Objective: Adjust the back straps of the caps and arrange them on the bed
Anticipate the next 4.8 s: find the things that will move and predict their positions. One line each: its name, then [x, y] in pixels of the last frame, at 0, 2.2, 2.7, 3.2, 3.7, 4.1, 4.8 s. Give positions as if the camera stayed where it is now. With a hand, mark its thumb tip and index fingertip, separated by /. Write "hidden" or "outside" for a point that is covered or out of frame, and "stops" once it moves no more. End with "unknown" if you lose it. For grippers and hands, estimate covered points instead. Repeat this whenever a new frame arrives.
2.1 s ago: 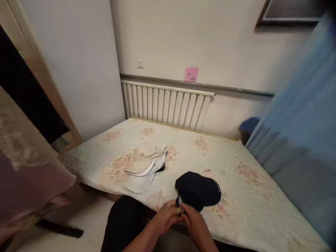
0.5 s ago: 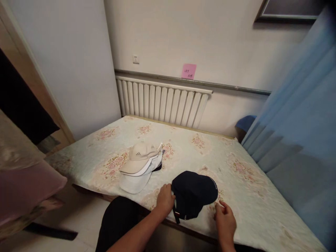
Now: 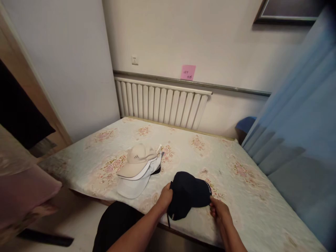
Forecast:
navy baseball cap: [189, 193] hidden [187, 204] [186, 195] [190, 188] [193, 187] [191, 184]

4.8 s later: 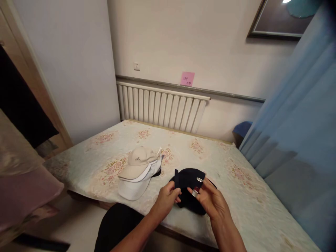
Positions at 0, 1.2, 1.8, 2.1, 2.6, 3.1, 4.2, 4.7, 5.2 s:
navy baseball cap: [191, 185] [187, 192] [187, 192] [187, 191] [186, 194] stops
left hand: [179, 189]/[179, 192] [168, 194]/[169, 201] [168, 197]/[167, 194] [164, 186]/[168, 189] [171, 196]/[173, 196] [172, 199]/[173, 201] [174, 197]/[173, 199] stops
right hand: [201, 180]/[201, 172] [176, 197]/[172, 186] [174, 188]/[173, 189] [176, 186]/[176, 189] stops

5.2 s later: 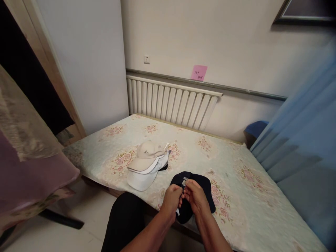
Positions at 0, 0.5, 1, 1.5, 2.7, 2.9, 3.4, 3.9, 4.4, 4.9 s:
left hand: [182, 189]/[182, 192] [182, 188]/[182, 191] [180, 189]/[180, 190] [182, 187]/[181, 189] [179, 183]/[181, 188] [179, 184]/[181, 189] [181, 190]/[180, 189] [178, 182]/[180, 188] [179, 185]/[181, 189] [179, 189]/[181, 191]
right hand: [185, 181]/[186, 184] [184, 182]/[185, 184] [183, 183]/[185, 186] [184, 182]/[185, 185] [182, 186]/[183, 189] [184, 187]/[181, 189] [184, 189]/[180, 190] [185, 189]/[180, 190] [184, 187]/[182, 188] [184, 188]/[183, 193]

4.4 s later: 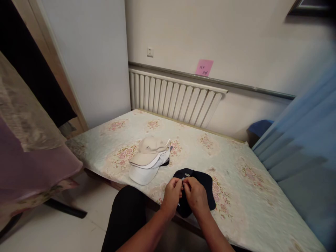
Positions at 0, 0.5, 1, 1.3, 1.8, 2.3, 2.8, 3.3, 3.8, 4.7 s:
left hand: [181, 180]/[183, 185] [181, 185]/[183, 187] [182, 184]/[184, 189] [182, 189]/[185, 189] [182, 192]/[187, 187] [182, 193]/[186, 187] [184, 192]/[186, 188] [184, 192]/[184, 189] [185, 191]/[184, 189] [170, 192]/[168, 189]
right hand: [187, 183]/[184, 184] [186, 184]/[185, 188] [187, 185]/[186, 190] [189, 187]/[186, 190] [189, 186]/[187, 191] [190, 188]/[188, 191] [191, 189]/[189, 192] [193, 182]/[192, 184] [191, 178]/[192, 182] [190, 182]/[190, 185]

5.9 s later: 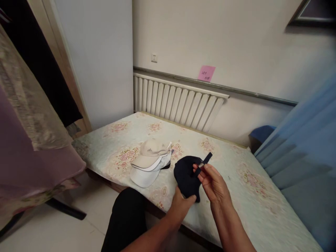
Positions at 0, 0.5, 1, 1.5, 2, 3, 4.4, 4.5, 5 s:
navy baseball cap: [188, 176] [191, 169] [194, 172] [195, 172] stops
left hand: [195, 196]/[185, 182] [180, 184]/[172, 167] [179, 180]/[178, 172] [182, 187]/[179, 187] [192, 185]/[197, 187] [186, 179]/[191, 180] [197, 183]/[196, 182] [195, 183]/[194, 179] [181, 177]/[187, 173]
right hand: [205, 165]/[205, 166] [209, 180]/[208, 176] [213, 182]/[212, 180] [211, 183]/[211, 179] [209, 187]/[211, 180] [214, 186]/[217, 181] [210, 188]/[216, 183] [212, 188]/[217, 182] [215, 188]/[219, 183]

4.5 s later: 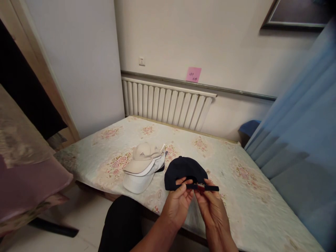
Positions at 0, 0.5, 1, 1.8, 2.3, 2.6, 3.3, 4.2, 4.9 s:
navy baseball cap: [186, 173] [186, 171] [185, 172] [182, 173] [178, 176] [177, 176] [174, 178] [176, 181] [190, 175]
left hand: [185, 184]/[184, 180] [172, 179]/[177, 175] [176, 182]/[181, 178] [191, 188]/[188, 189] [186, 193]/[183, 193] [184, 191]/[182, 192] [184, 191]/[183, 194] [196, 192]/[193, 192] [203, 189]/[202, 192]
right hand: [202, 187]/[207, 181] [204, 186]/[209, 181] [205, 187]/[208, 181] [201, 193]/[202, 181] [191, 194]/[193, 187] [192, 194]/[195, 184] [193, 190]/[192, 191] [197, 192]/[196, 192] [203, 198]/[203, 204]

